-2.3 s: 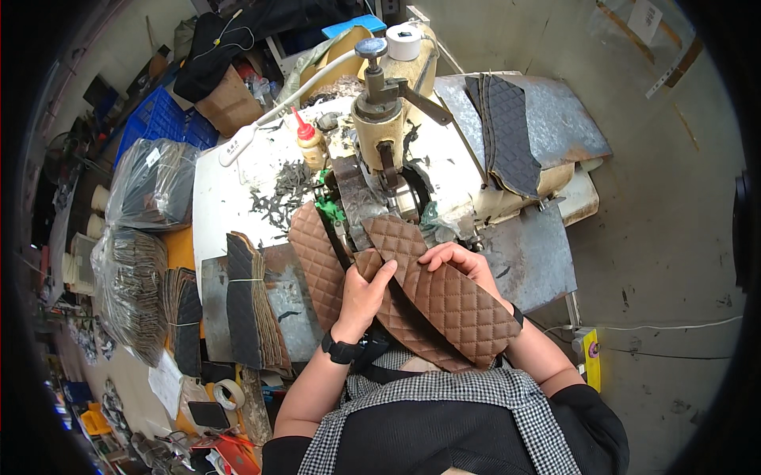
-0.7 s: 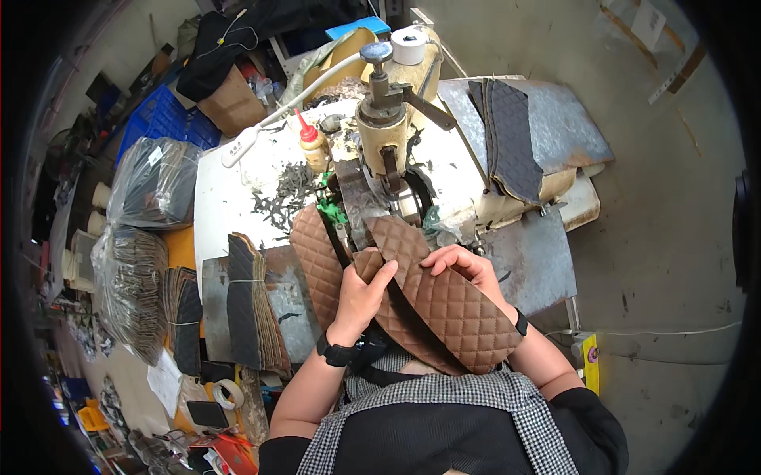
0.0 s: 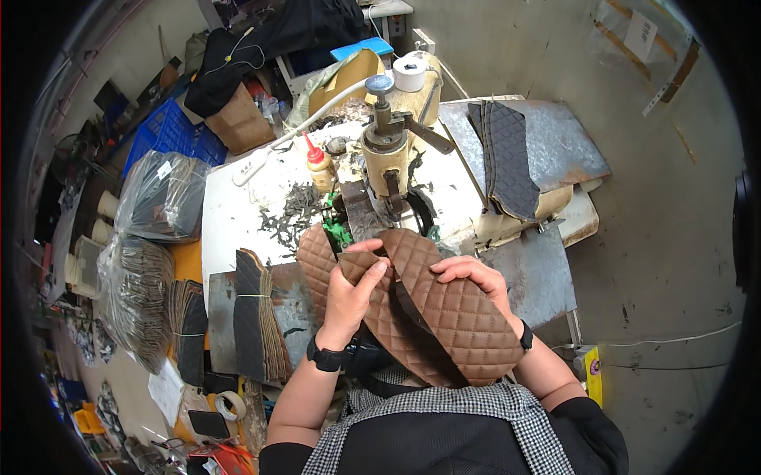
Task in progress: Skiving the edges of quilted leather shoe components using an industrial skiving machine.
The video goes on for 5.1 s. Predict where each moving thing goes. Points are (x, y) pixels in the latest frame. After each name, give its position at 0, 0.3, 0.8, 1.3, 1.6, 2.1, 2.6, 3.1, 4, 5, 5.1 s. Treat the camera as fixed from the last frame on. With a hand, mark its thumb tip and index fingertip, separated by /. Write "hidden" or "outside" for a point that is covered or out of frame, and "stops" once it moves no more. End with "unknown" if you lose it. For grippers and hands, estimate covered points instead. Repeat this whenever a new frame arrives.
brown quilted leather piece: (458, 311) (465, 307) (460, 275) (481, 304) (534, 166) (515, 159) (515, 159) (515, 159) (515, 159) hidden hidden
brown quilted leather piece: (392, 330) (394, 332) (389, 331) (403, 330) (401, 330) (418, 320) (417, 317) (458, 284) (455, 251) (517, 159) (517, 159)
left hand: (382, 259)/(381, 246) (384, 266)/(388, 246) (361, 267)/(368, 253) (389, 261)/(393, 244) (357, 263)/(370, 256) (363, 253)/(373, 245) (365, 254)/(371, 242) (372, 262)/(373, 247) (368, 253)/(371, 245) (322, 288)/(298, 268) (323, 285)/(300, 266)
right hand: (446, 303)/(443, 282) (452, 295)/(444, 278) (455, 256)/(427, 262) (474, 273)/(461, 257) (544, 168)/(540, 174) (454, 263)/(455, 220) (433, 283)/(423, 266) (452, 281)/(432, 275) (456, 244)/(433, 241) (446, 226)/(448, 201) (430, 216)/(434, 190)

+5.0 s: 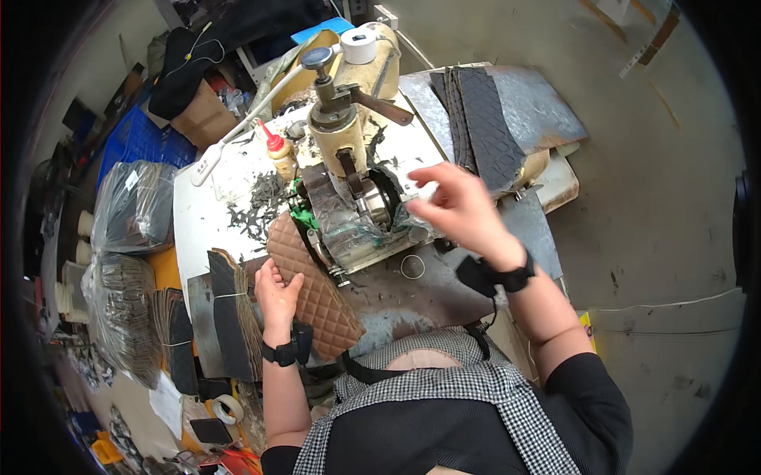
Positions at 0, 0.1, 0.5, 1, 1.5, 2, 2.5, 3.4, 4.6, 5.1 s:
brown quilted leather piece: (312, 285) (312, 285) (312, 285) (312, 285) (334, 280) (314, 294) (276, 303) (350, 289) (488, 109) (490, 118)
brown quilted leather piece: hidden hidden hidden hidden hidden hidden hidden (276, 262) (312, 295) (301, 280)
left hand: (300, 276)/(273, 258) (300, 273)/(275, 256) (299, 273)/(276, 257) (300, 272)/(279, 259) (314, 267)/(310, 265) (290, 281)/(294, 261) (244, 294)/(259, 252) (335, 263)/(339, 243) (291, 263)/(263, 247) (267, 246)/(256, 228)
right hand: (418, 200)/(418, 174) (402, 191)/(404, 164) (382, 156)/(379, 148) (402, 183)/(401, 170) (400, 245)/(389, 223) (366, 300)/(351, 285) (349, 334)/(328, 322) (374, 248)/(364, 232) (502, 134)/(498, 138) (465, 197)/(466, 183)

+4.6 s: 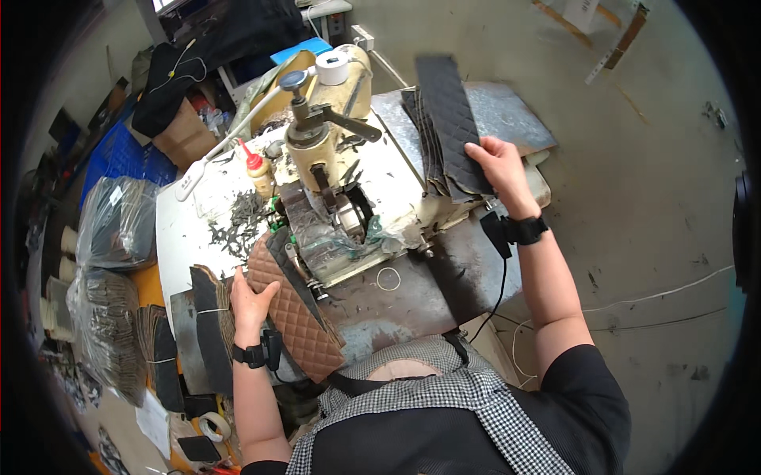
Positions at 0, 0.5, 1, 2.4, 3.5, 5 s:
brown quilted leather piece: (291, 311) (279, 293) (300, 283) (330, 298) (429, 141) (429, 141)
brown quilted leather piece: hidden (283, 265) (283, 265) (283, 265) (289, 299) (287, 283)
left hand: (270, 282)/(243, 267) (246, 263)/(235, 246) (276, 276)/(262, 253) (330, 265)/(315, 244) (278, 280)/(270, 270) (295, 253)/(304, 243)
right hand: (466, 148)/(463, 152) (429, 209)/(429, 195) (433, 187)/(437, 171) (370, 257)/(360, 246) (457, 187)/(455, 178) (386, 311)/(363, 302)

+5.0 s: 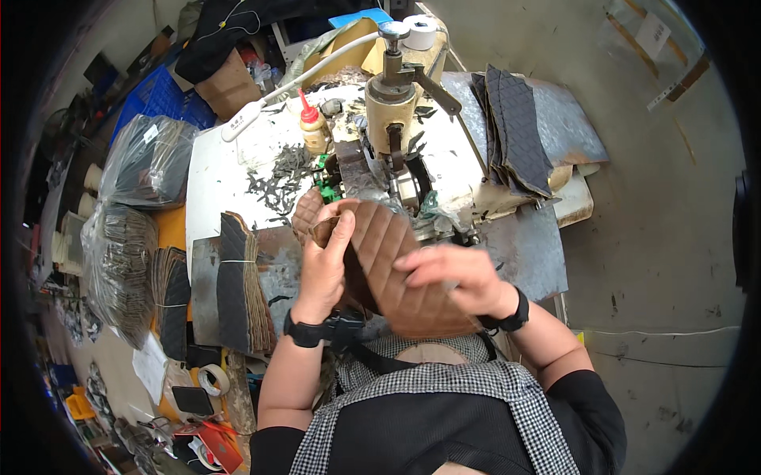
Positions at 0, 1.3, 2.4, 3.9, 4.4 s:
brown quilted leather piece: (398, 271) (527, 128) (527, 128) hidden hidden
brown quilted leather piece: (333, 243) (380, 274) (488, 240) (522, 128) (522, 128)
brown quilted leather piece: (307, 216) (307, 216) (307, 216) (378, 266) (385, 268)
left hand: (347, 213)/(356, 204) (371, 234)/(376, 228) (382, 226)/(384, 214) (371, 248)/(361, 244) (375, 252)/(376, 228)
right hand: (433, 289)/(412, 276) (541, 141)/(550, 129) (470, 228)/(457, 217) (421, 249)/(410, 235) (412, 239)/(406, 224)

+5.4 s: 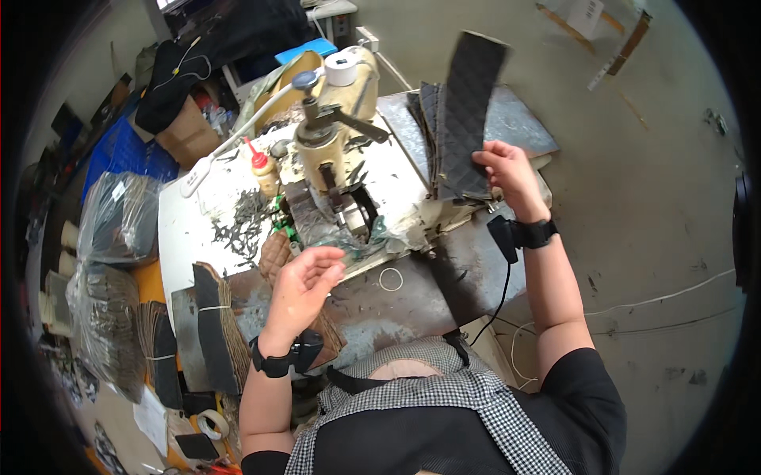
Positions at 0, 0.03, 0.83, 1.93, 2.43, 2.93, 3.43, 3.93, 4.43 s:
brown quilted leather piece: (467, 116) (463, 121) (455, 138) (458, 140) (458, 140) (458, 140) (458, 140) hidden hidden
brown quilted leather piece: (277, 261) (277, 261) (277, 261) (292, 282) (337, 302) (334, 289) (347, 280) (464, 136) (451, 141)
brown quilted leather piece: hidden hidden hidden hidden (258, 268) (258, 268) (258, 268) (258, 268) (260, 308)
left hand: (339, 269)/(341, 256) (337, 267)/(338, 254) (289, 299)/(264, 280) (285, 287)/(279, 269) (328, 302)/(315, 267) (323, 276)/(323, 265) (336, 275)/(335, 263) (295, 281)/(258, 260) (273, 278)/(265, 270)
right hand: (474, 155)/(477, 156) (473, 158)/(478, 159) (465, 194)/(460, 183) (389, 261)/(377, 248) (355, 270)/(340, 255) (377, 252)/(367, 240) (384, 242)/(371, 232) (487, 159)/(484, 157) (493, 171)/(493, 161)

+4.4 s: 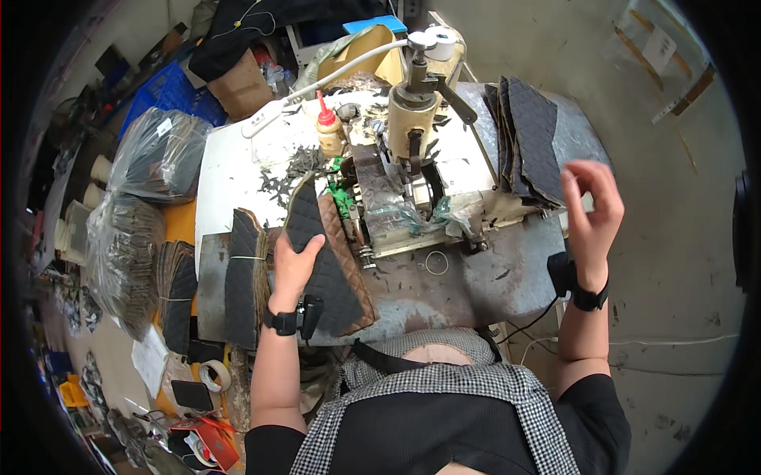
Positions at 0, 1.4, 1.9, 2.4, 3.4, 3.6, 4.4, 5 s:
brown quilted leather piece: hidden (407, 276) (456, 265) (483, 217) (540, 134) (540, 134) (540, 134) hidden
brown quilted leather piece: (321, 261) (337, 223) (386, 277) (389, 285) (424, 257) (422, 270) (484, 281) (539, 140)
left hand: (321, 237)/(313, 228) (361, 208)/(366, 194) (347, 219)/(337, 187) (384, 225)/(386, 210) (368, 200)/(363, 210) (369, 203)/(366, 195) (384, 224)/(386, 215) (326, 244)/(303, 226)
right hand: (567, 176)/(569, 167) (439, 280)/(422, 265) (452, 266)/(434, 256) (482, 210)/(464, 212) (458, 236)/(456, 193) (433, 299)/(419, 279) (480, 248)/(471, 237) (568, 152)/(579, 134)

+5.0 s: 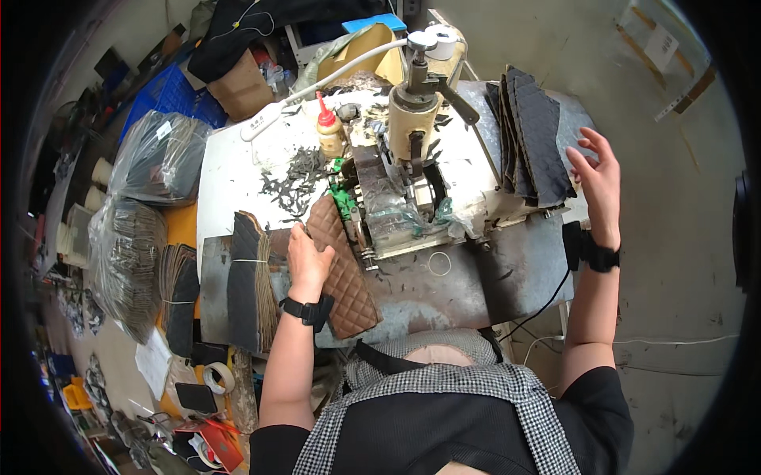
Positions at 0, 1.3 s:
brown quilted leather piece: (341, 271) (384, 250)
left hand: (327, 246)/(303, 229) (376, 226)/(374, 211)
right hand: (569, 149)/(580, 130) (434, 231)/(430, 218)

